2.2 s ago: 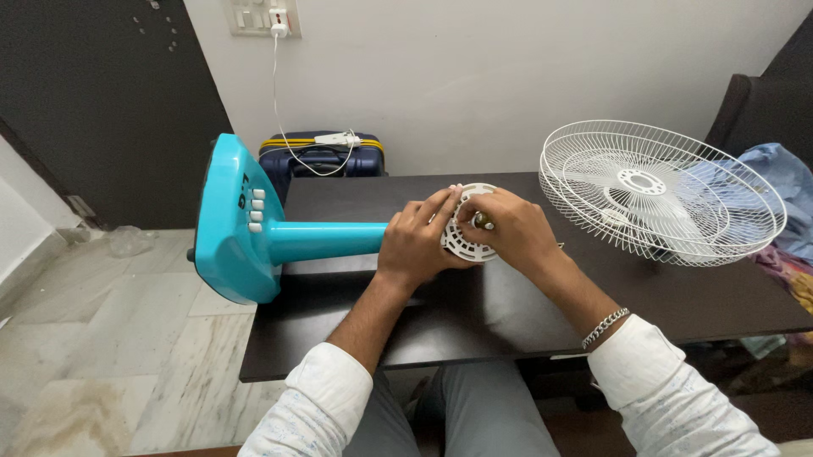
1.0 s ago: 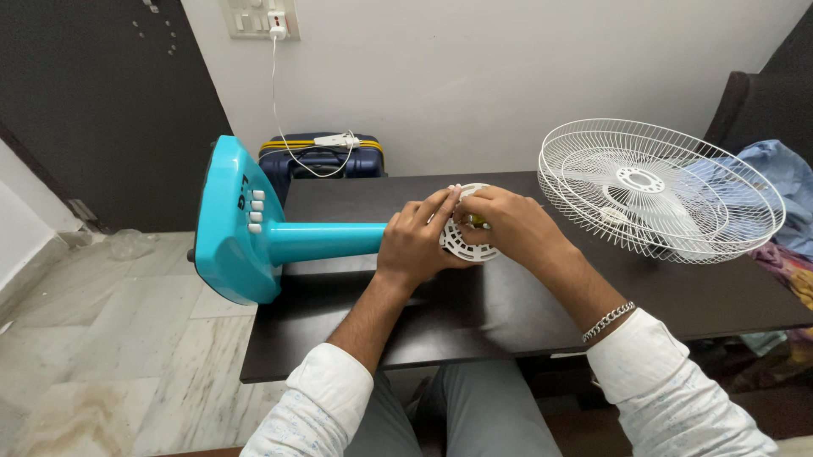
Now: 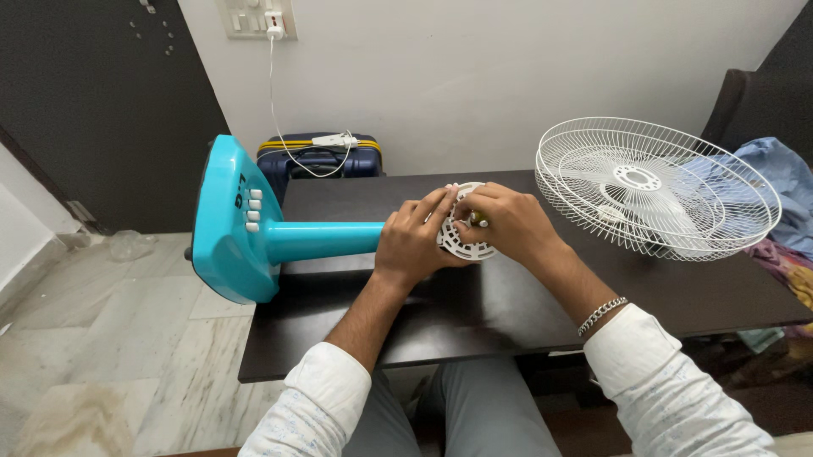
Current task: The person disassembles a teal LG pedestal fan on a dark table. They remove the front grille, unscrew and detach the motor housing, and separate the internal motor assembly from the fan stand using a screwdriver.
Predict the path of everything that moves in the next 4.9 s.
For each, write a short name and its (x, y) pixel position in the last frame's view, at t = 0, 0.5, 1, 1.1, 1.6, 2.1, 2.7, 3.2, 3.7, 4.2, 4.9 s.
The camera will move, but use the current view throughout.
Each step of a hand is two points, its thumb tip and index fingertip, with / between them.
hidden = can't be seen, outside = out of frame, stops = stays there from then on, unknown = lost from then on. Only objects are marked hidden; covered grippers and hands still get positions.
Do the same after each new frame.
yellow-handled screwdriver: (478, 220) (504, 226) (589, 227) (595, 237) (580, 243) (583, 242) (574, 248) (579, 243) (581, 245) hidden hidden
right hand: (456, 224)/(462, 213) (474, 223)/(476, 212) (561, 227)/(561, 221) (570, 239)/(568, 231) (563, 248)/(562, 247) (563, 245)/(562, 244) (552, 257)/(557, 253) (561, 254)/(565, 250) (563, 256)/(564, 249) (543, 251)/(559, 200) (465, 263)/(480, 201)

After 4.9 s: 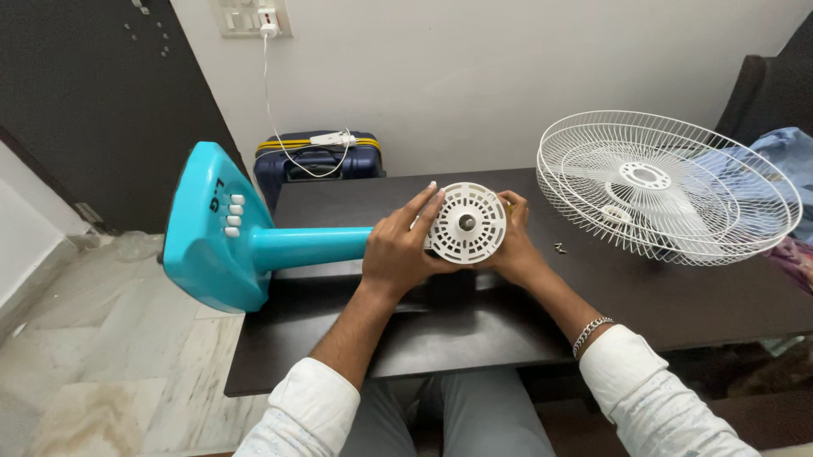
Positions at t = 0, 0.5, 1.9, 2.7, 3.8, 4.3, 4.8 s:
left hand: (467, 261)/(441, 193) (445, 261)/(411, 204) (446, 261)/(415, 221) (442, 255)/(410, 218) (485, 265)/(455, 179) (441, 252)/(449, 211) (440, 258)/(444, 196)

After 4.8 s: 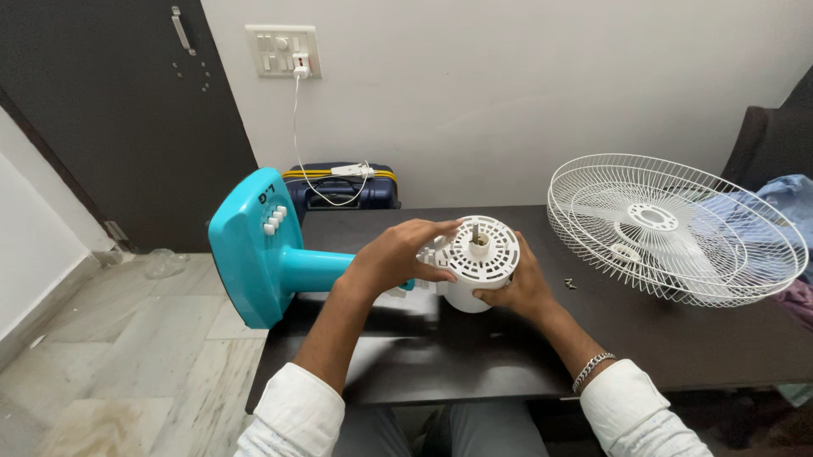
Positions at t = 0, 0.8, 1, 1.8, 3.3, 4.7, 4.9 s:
left hand: (451, 280)/(457, 222) (459, 289)/(462, 219) (462, 264)/(451, 227) (456, 283)/(447, 264) (449, 286)/(446, 236) (449, 265)/(437, 240) (442, 270)/(435, 244)
right hand: (473, 293)/(489, 235) (469, 291)/(499, 228) (472, 293)/(499, 229) (477, 275)/(495, 233) (479, 274)/(496, 236) (475, 278)/(495, 236) (475, 279)/(495, 236)

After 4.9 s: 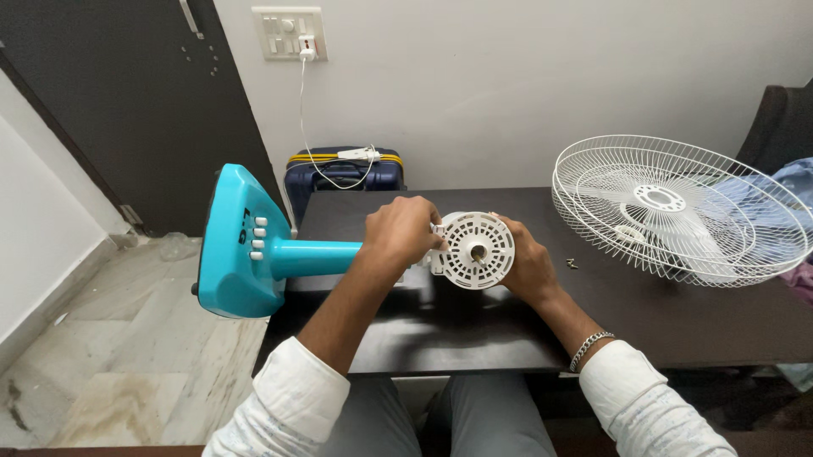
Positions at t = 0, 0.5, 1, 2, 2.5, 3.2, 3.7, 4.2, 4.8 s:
left hand: (443, 249)/(436, 224) (439, 261)/(430, 238) (442, 273)/(437, 234) (443, 272)/(442, 228) (460, 299)/(472, 204) (448, 277)/(491, 212) (477, 282)/(503, 233) (481, 277)/(482, 245) (488, 266)/(476, 238)
right hand: (476, 259)/(496, 216) (476, 255)/(496, 216) (479, 256)/(494, 218) (479, 255)/(495, 216) (474, 267)/(496, 213) (469, 271)/(498, 205) (472, 276)/(514, 208) (462, 273)/(509, 207) (599, 273)/(598, 242)

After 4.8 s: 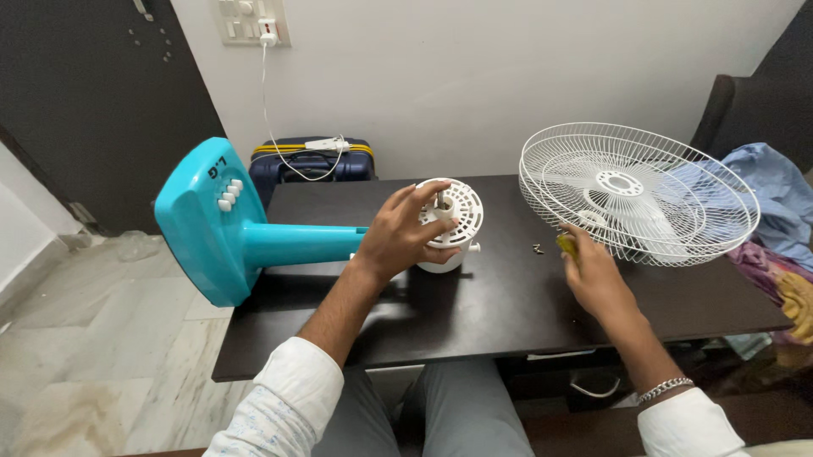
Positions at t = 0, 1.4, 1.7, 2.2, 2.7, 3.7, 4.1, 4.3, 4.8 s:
yellow-handled screwdriver: (569, 249) (570, 270) stops
left hand: (462, 252)/(450, 224) (451, 266)/(415, 158) (435, 263)/(406, 166) (436, 262)/(414, 187) (437, 265)/(418, 203) (457, 251)/(464, 236) (462, 250)/(465, 239) (466, 251)/(465, 239) (470, 251)/(465, 240)
right hand: (567, 257)/(566, 226) (459, 272)/(496, 190) (439, 265)/(462, 195) (437, 264)/(472, 193) (439, 267)/(471, 199) (440, 264)/(464, 197) stops

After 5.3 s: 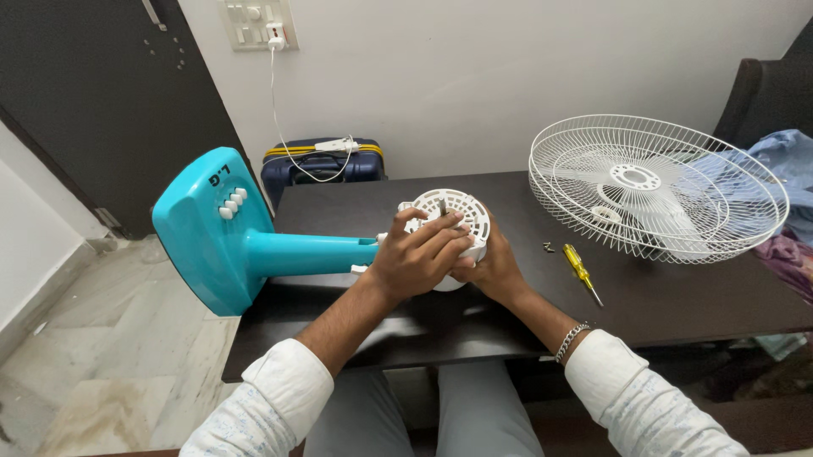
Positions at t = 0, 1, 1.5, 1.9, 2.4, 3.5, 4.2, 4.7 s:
left hand: (475, 256)/(465, 242) (476, 252)/(462, 241) (475, 261)/(469, 240) (474, 267)/(472, 243) (489, 272)/(477, 240) (456, 284)/(437, 178) (452, 285)/(453, 186) (448, 278)/(450, 181)

